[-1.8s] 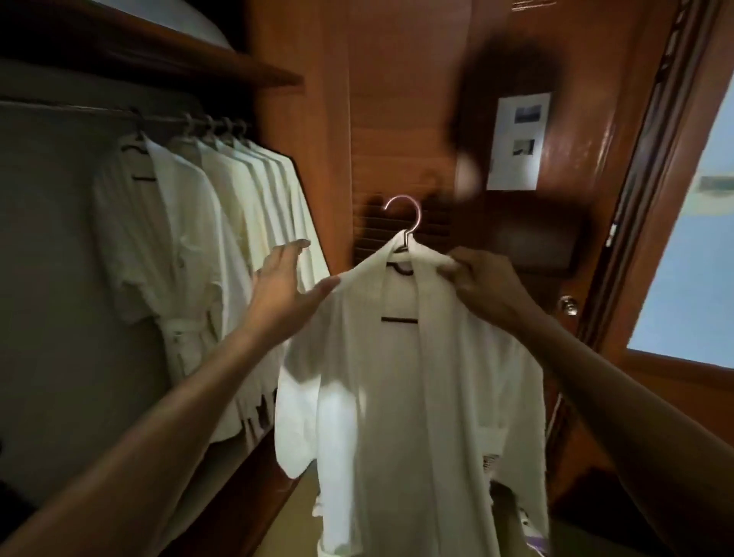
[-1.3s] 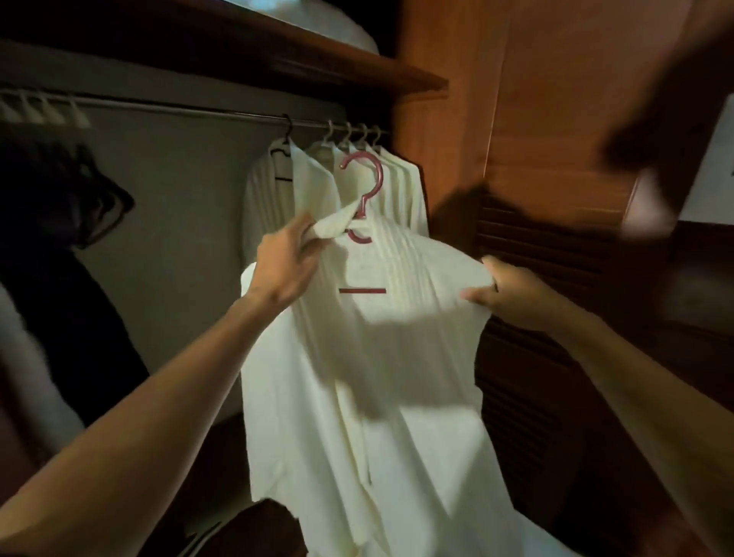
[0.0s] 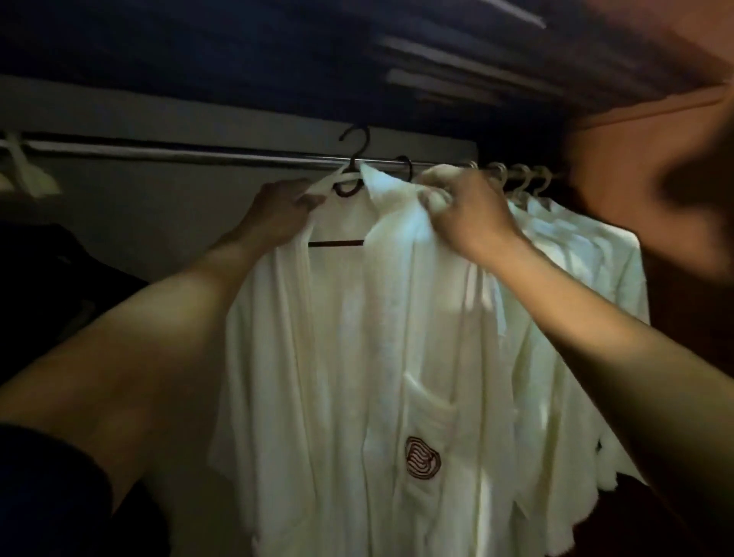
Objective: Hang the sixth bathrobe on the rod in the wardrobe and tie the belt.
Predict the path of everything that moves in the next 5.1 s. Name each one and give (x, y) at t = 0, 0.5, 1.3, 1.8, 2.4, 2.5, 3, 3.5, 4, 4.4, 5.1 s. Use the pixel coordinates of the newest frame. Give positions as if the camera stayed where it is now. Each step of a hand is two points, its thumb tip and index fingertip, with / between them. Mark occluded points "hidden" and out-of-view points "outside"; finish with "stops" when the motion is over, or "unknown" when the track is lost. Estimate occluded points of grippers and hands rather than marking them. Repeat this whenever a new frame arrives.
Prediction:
white bathrobe with red logo: (361, 379) (380, 343) (429, 337) (421, 352) (406, 355) (401, 355) (408, 369) (394, 369) (413, 374) (404, 377) (351, 369)
dark red plastic hanger: (349, 187) (355, 217) (432, 213) (426, 215) (381, 224) stops
white bathrobe with tied belt: (493, 345) (493, 345) (549, 325) (493, 307) stops
left hand: (322, 196)/(318, 199) (341, 216)/(345, 205) (451, 198)/(441, 214) (419, 246)/(429, 200) (398, 290)/(398, 283) (386, 305)/(381, 302) (380, 398)/(384, 394) (407, 301)/(395, 286) (426, 274)/(422, 271) (418, 415)/(398, 347) (318, 441)/(313, 422)
right hand: (427, 196)/(412, 188) (414, 189)/(421, 174) (503, 188)/(505, 167) (471, 249)/(471, 223) (477, 292)/(473, 311) (469, 310)/(476, 320) (429, 418)/(427, 426) (499, 335)/(534, 326) (503, 341)/(512, 351) (416, 345)/(441, 335) (370, 514)/(375, 492)

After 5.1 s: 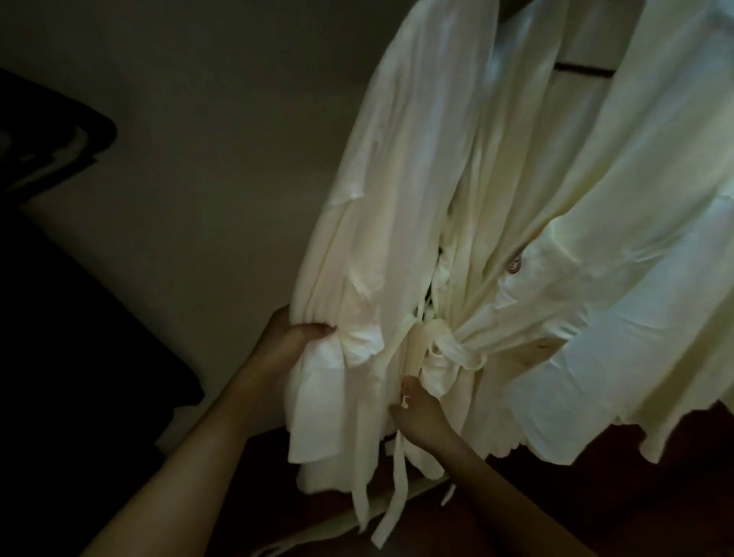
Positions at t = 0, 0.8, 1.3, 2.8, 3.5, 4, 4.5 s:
white bathrobe with red logo: (378, 247) (407, 265) (481, 240) (473, 247) (504, 281) (451, 265) (469, 304)
white bathrobe belt: (399, 448) (455, 496) (566, 468) (382, 364) (349, 420) (314, 448) (362, 540)
left hand: (331, 332)/(326, 309) (386, 342)/(381, 319) (523, 383)/(530, 334) (416, 300)/(418, 295) (335, 438)/(336, 423) (288, 476)/(287, 461) (374, 522)/(379, 519)
right hand: (390, 403)/(397, 381) (448, 435)/(450, 439) (553, 376)/(571, 354) (484, 317)/(515, 275) (516, 348)/(552, 332) (628, 472)/(622, 479) outside

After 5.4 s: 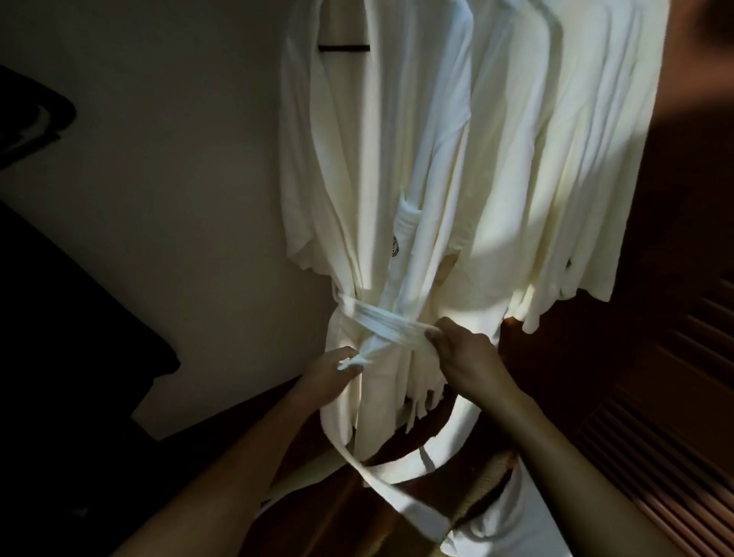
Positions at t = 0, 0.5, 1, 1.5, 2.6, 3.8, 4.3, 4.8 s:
white bathrobe with red logo: (378, 212) (382, 207) (394, 200) (373, 200) (371, 203) (363, 204) (361, 204) (378, 199)
white bathrobe belt: (384, 327) (397, 324) (411, 310) (384, 322) (362, 329) (365, 335) (330, 317) (324, 289)
left hand: (367, 371)/(368, 367) (388, 369)/(387, 370) (361, 365)/(363, 372) (366, 342)/(378, 348) (361, 318)/(366, 323) (345, 347)/(349, 348) (329, 326)/(334, 316) (311, 335)/(324, 329)
right hand: (430, 328)/(436, 344) (436, 336)/(430, 322) (498, 318)/(495, 284) (435, 358)/(416, 345) (372, 326)/(368, 328) (440, 325)/(453, 338) (359, 320)/(369, 325) (404, 240)/(406, 246)

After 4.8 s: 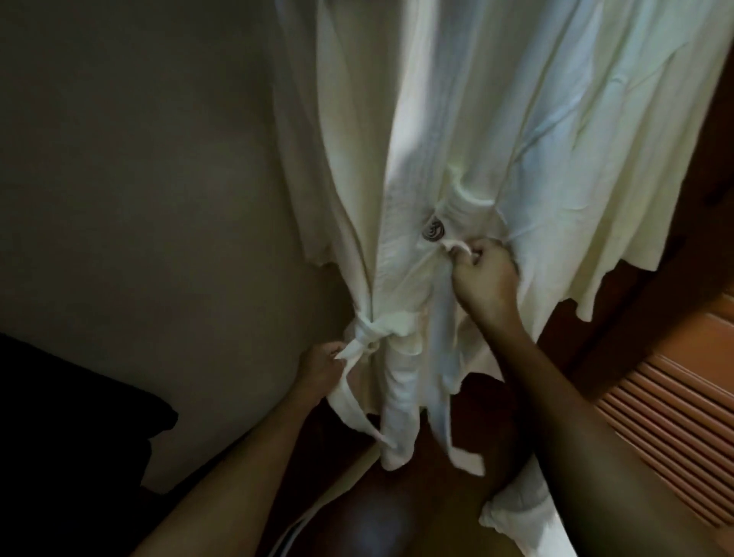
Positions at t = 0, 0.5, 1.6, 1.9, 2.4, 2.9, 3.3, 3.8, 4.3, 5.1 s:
white bathrobe with red logo: (407, 195) (389, 194) (391, 181) (389, 178) (384, 149) (392, 158) (391, 157) (398, 160) (409, 163) (413, 152)
white bathrobe belt: (378, 331) (389, 340) (356, 284) stops
left hand: (343, 367)/(357, 356) (377, 355)/(378, 363) (312, 150)/(300, 125) outside outside (255, 19)/(248, 30) outside outside/(426, 20) outside/(440, 8) outside
right hand: (458, 247)/(458, 253) (403, 317)/(412, 325) (382, 150)/(373, 108) outside outside outside outside (518, 21)/outside (574, 7)/(546, 46) outside

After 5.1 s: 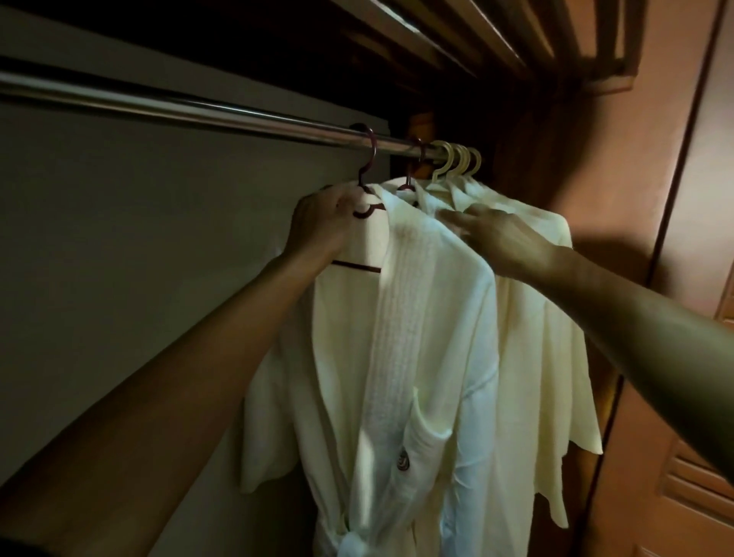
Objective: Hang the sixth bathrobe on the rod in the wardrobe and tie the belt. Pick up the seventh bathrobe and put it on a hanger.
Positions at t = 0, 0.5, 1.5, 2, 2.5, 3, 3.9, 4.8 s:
white bathrobe with red logo: (378, 385) (391, 371) (395, 405) (398, 437) outside hidden hidden hidden
dark red plastic hanger: (362, 208) (385, 207) (380, 206) (380, 206) hidden hidden hidden hidden
left hand: (357, 194)/(363, 197) (378, 185)/(379, 199) (404, 283)/(403, 260) (519, 495)/(519, 452) outside unknown
right hand: (459, 239)/(440, 213) (467, 206)/(460, 209) (507, 399)/(517, 384) outside unknown

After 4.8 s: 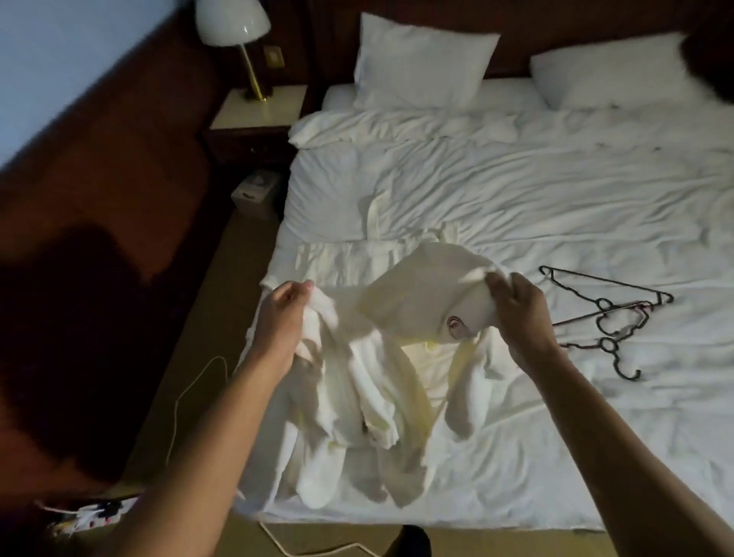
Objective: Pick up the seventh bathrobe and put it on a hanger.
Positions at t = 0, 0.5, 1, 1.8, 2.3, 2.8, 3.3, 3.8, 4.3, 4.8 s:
cream white bathrobe: (390, 362) (444, 262) (370, 208) (521, 175) (602, 181) (514, 149) (529, 220) (489, 319) (507, 332) (505, 330)
left hand: (310, 280)/(309, 302) (401, 225)/(388, 182) outside outside outside outside (542, 48)/(538, 55) (480, 225)/(469, 240) (516, 299)/(517, 301) (515, 304)/(513, 307)
right hand: (491, 273)/(500, 301) (544, 51)/(534, 74) (403, 52)/(442, 6) outside outside outside outside (565, 240)/(557, 234) (616, 334)/(608, 324) (617, 365)/(603, 355)

